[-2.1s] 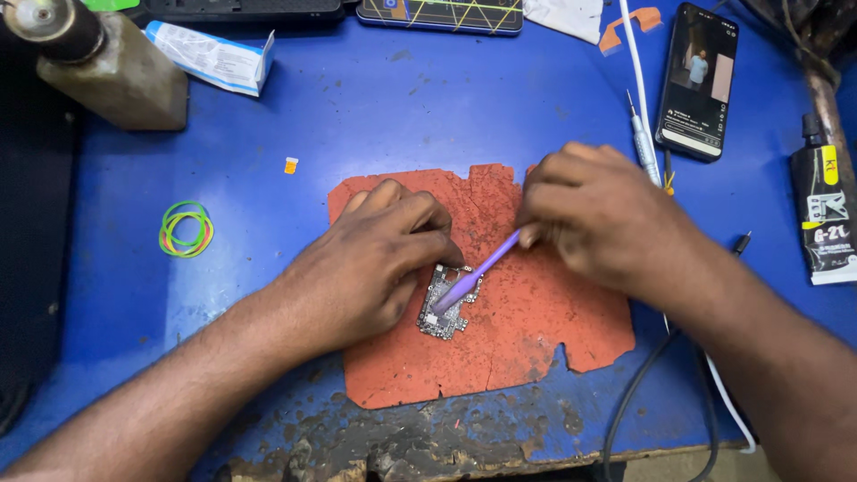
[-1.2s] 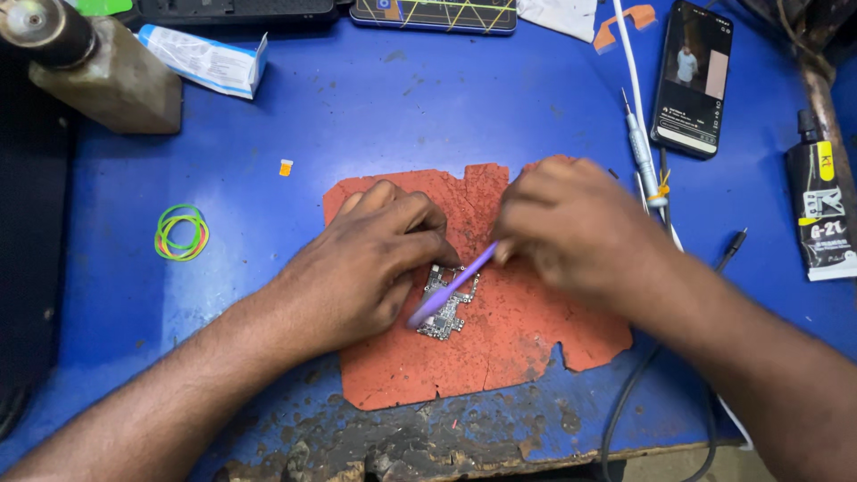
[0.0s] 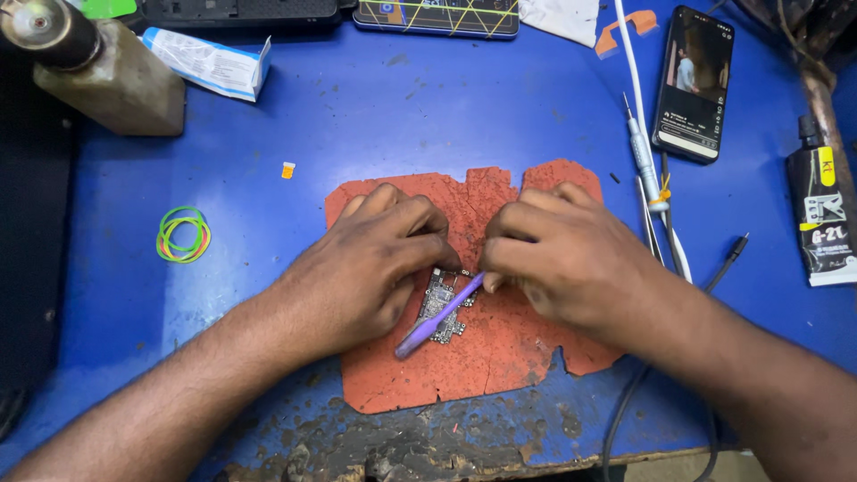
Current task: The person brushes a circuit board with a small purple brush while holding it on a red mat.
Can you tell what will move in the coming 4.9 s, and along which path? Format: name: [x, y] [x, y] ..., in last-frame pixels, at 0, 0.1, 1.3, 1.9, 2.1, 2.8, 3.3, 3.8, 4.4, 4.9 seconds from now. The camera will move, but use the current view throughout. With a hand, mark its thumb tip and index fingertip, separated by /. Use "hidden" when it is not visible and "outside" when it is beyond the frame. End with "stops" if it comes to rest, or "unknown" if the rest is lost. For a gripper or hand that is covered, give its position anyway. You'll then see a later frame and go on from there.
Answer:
small purple brush: [442, 315] [452, 303] [472, 275] [484, 265] [453, 308] [449, 314] [461, 277] [442, 304] [436, 312] [459, 273]
right hand: [515, 265]/[503, 264] [507, 267]/[502, 265] [529, 241]/[517, 240] [537, 235]/[527, 236] [520, 255]/[509, 261] [520, 265]/[506, 268] [523, 242]/[513, 243] [511, 267]/[498, 264] [510, 272]/[498, 270] [518, 240]/[512, 238]

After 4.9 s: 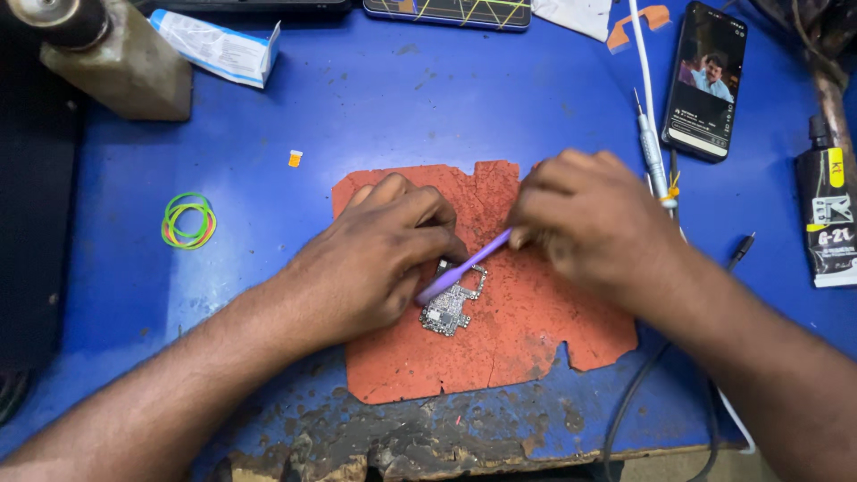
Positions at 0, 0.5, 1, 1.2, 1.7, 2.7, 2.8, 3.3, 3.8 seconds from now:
small purple brush: [465, 266] [445, 297] [470, 261] [463, 275] [462, 269] [483, 252] [469, 269] [467, 270] [459, 280]
right hand: [524, 235]/[518, 232] [514, 261]/[505, 261] [537, 227]/[524, 229] [533, 239]/[517, 241] [534, 232]/[525, 237] [548, 224]/[529, 225] [543, 230]/[524, 231] [525, 234]/[515, 240] [536, 250]/[516, 245]

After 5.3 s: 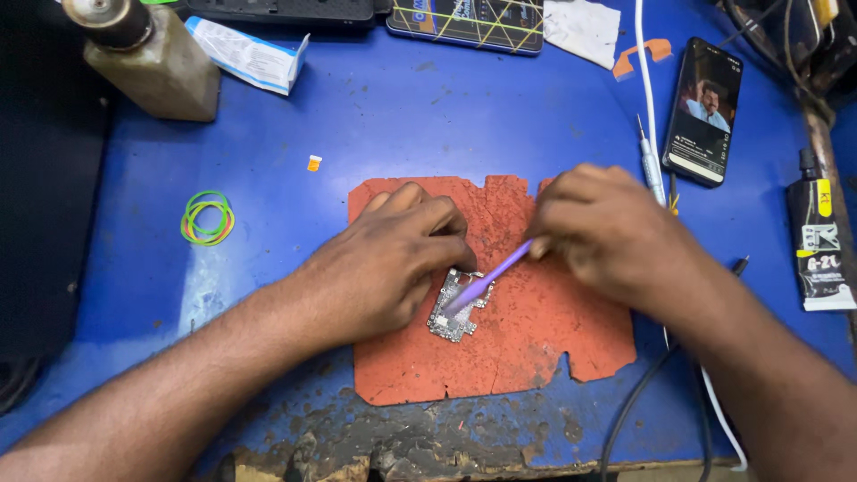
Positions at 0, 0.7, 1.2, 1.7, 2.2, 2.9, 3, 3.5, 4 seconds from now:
small purple brush: [490, 277] [488, 270] [453, 316] [487, 270] [461, 301] [727, 47] [717, 56] [716, 56] [755, 50]
right hand: [546, 241]/[536, 244] [536, 243]/[528, 245] [530, 269]/[514, 274] [537, 246]/[529, 244] [519, 271]/[519, 259] [764, 69]/[752, 80] [750, 66]/[742, 83] [756, 70]/[746, 83] [786, 63]/[774, 74]

